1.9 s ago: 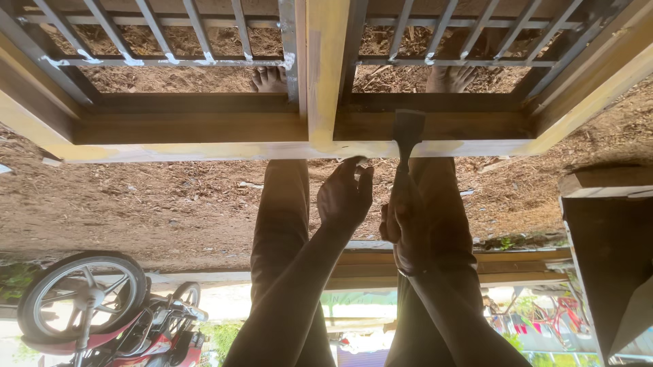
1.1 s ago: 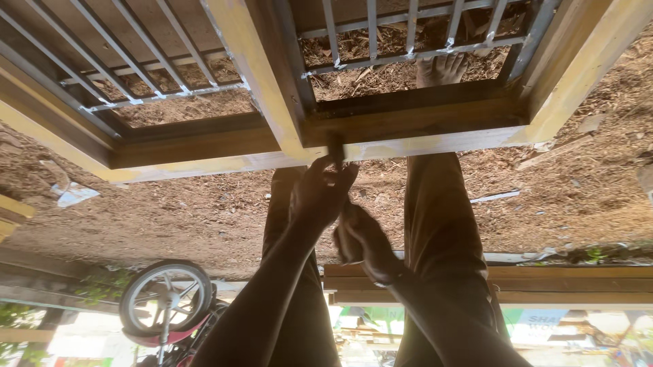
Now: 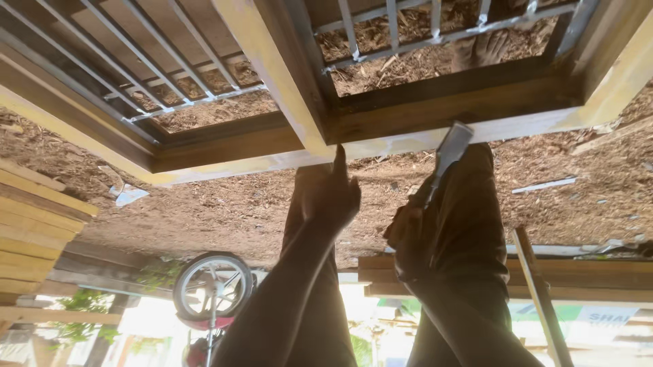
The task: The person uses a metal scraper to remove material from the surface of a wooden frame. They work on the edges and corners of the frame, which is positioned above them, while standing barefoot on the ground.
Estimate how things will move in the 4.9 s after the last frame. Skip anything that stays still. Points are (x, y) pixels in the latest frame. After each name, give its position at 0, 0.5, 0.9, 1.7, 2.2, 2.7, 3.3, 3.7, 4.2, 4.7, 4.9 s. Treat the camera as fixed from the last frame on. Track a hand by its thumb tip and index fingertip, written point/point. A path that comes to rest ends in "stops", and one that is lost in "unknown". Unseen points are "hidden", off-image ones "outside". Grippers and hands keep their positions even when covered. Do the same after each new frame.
wide metal scraper with wooden handle: (428, 187) (414, 170) (398, 201) (329, 94) (327, 84) (325, 88) (349, 67) (390, 53) (528, 31) (528, 38) (444, 74)
left hand: (355, 177)/(335, 147) (362, 163)/(330, 138) (389, 216)/(412, 188) (325, 98)/(324, 85) (330, 63)/(325, 57) (335, 82)/(321, 65) (367, 41)/(355, 19) outside/(407, 17) outside outside (480, 5)/(473, 16)
right hand: (402, 202)/(390, 208) (406, 200)/(400, 206) (412, 225)/(406, 212) (324, 118)/(327, 112) (331, 130)/(334, 126) (310, 123)/(313, 113) (318, 117)/(333, 124) (352, 114)/(370, 118) (448, 94)/(462, 94) (531, 75)/(548, 78) (444, 85)/(451, 85)

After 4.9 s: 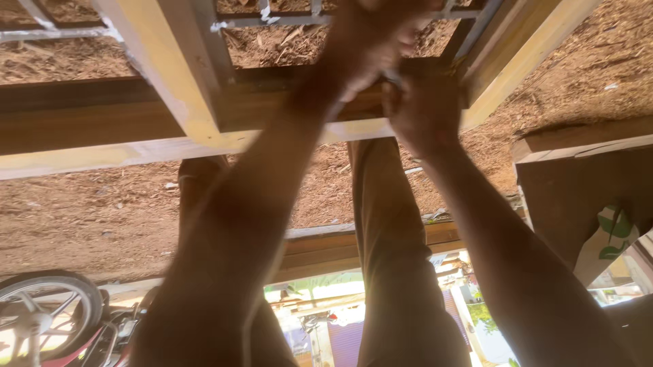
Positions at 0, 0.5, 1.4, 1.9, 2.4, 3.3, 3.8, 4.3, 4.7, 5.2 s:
wide metal scraper with wooden handle: (383, 61) (374, 152) (308, 180) (289, 177) (274, 170) (282, 164) (261, 151) (258, 166) stops
left hand: outside/(425, 1) (411, 219)/(397, 162) (294, 142)/(306, 144) (272, 127)/(292, 146) (267, 120)/(287, 137) (275, 130)/(295, 142) (278, 138)/(280, 143) (265, 180)/(259, 136) (266, 174)/(260, 142) (281, 163)/(283, 139)
right hand: (375, 74)/(380, 74) (399, 132)/(385, 114) (314, 207)/(305, 164) (285, 188)/(278, 165) (262, 173)/(258, 151) (280, 175)/(265, 157) (264, 173)/(261, 160) (259, 156)/(264, 123) (256, 138)/(258, 110) (246, 139)/(236, 132)

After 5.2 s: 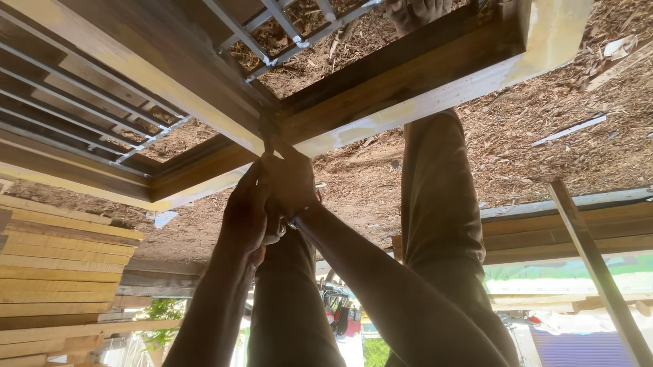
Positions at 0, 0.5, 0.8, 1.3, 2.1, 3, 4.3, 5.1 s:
wide metal scraper with wooden handle: (270, 173) (266, 176) (400, 173) (375, 199) (558, 161) (355, 91) (381, 95) (375, 90)
left hand: (269, 173)/(279, 153) (262, 187)/(268, 165) (303, 159)/(277, 124) (332, 132)/(298, 114) (483, 90)/(459, 44) (410, 76)/(409, 53) (424, 76)/(438, 53) (429, 77)/(439, 39)
right hand: (263, 156)/(263, 151) (265, 174)/(263, 167) (372, 177)/(385, 158) (363, 207)/(383, 166) (534, 166)/(567, 139) outside outside outside

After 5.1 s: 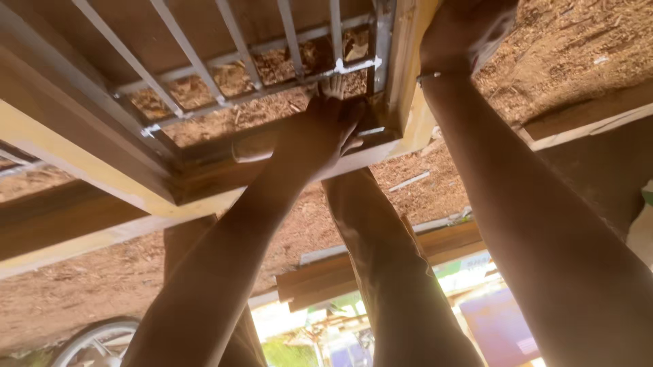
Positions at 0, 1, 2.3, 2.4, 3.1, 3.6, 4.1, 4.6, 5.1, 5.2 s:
wide metal scraper with wooden handle: (309, 138) (318, 135) (286, 144) (320, 131) (338, 130) (350, 197) (462, 211) (422, 199) (386, 200) (375, 209)
left hand: (359, 133)/(365, 101) (348, 109)/(360, 96) (345, 111)/(355, 95) (350, 108)/(365, 90) (375, 100)/(368, 88) (353, 149)/(343, 146) (380, 143)/(368, 102) (399, 206)/(414, 176) (384, 211)/(371, 176) (380, 220)/(365, 182)
right hand: (488, 1)/outside (475, 5)/outside outside outside outside (410, 171)/(436, 132) (451, 243)/(453, 214) (430, 233)/(437, 192) (391, 214)/(392, 178) (378, 219)/(376, 188)

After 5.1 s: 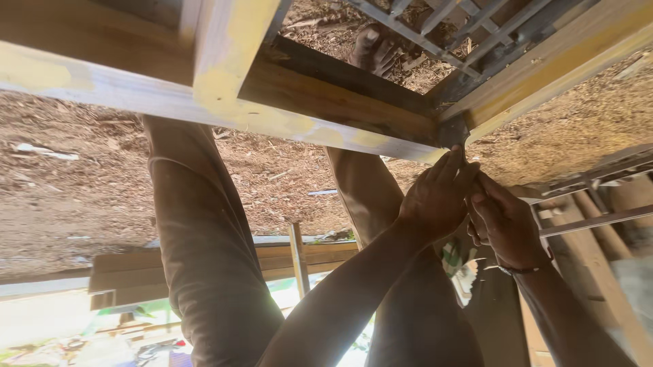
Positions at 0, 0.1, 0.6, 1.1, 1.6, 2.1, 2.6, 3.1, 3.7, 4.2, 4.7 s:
wide metal scraper with wooden handle: (466, 183) (461, 188) (451, 175) (460, 191) (456, 178) (440, 173) (470, 215) (446, 224) (445, 213) (455, 174) (449, 170)
left hand: (460, 192)/(470, 161) (458, 198)/(467, 163) (461, 202)/(461, 152) (457, 189)/(464, 174) (454, 165)/(454, 158) (440, 152)/(438, 140) (420, 140)/(426, 125) (427, 105)/(414, 113) (438, 107)/(431, 104) (443, 144)/(452, 131) (433, 143)/(445, 130)
right hand: (472, 195)/(467, 169) (470, 195)/(459, 172) (461, 177)/(455, 160) (489, 203)/(458, 192) (488, 179)/(452, 168) (458, 173)/(439, 159) (464, 236)/(471, 210) (447, 252)/(447, 220) (454, 230)/(441, 216) (471, 170)/(447, 157) (450, 182)/(457, 158)

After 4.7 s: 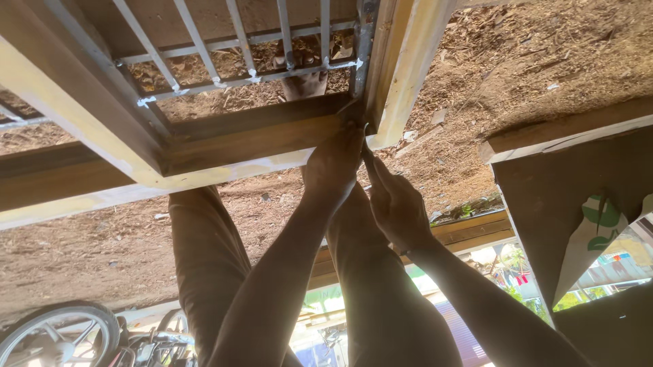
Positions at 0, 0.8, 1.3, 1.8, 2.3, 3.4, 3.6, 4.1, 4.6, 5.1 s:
wide metal scraper with wooden handle: (373, 175) (412, 213) (403, 191) (290, 238) (300, 220) (105, 282) (111, 264) (115, 254) (96, 254) (112, 255)
left hand: (352, 150)/(358, 132) (304, 163)/(297, 137) (220, 170)/(208, 150) (172, 208)/(160, 183) (150, 204)/(136, 175) (82, 249)/(79, 224) (112, 227)/(116, 211) (131, 226)/(133, 203) (120, 226)/(121, 204) (123, 229)/(115, 207)
right hand: (373, 189)/(374, 161) (418, 225)/(412, 215) (412, 204)/(395, 202) (288, 252)/(293, 221) (296, 236)/(306, 211) (96, 308)/(122, 261) (78, 283)/(109, 244) (76, 270)/(94, 240) (61, 264)/(89, 235) (90, 261)/(111, 234)

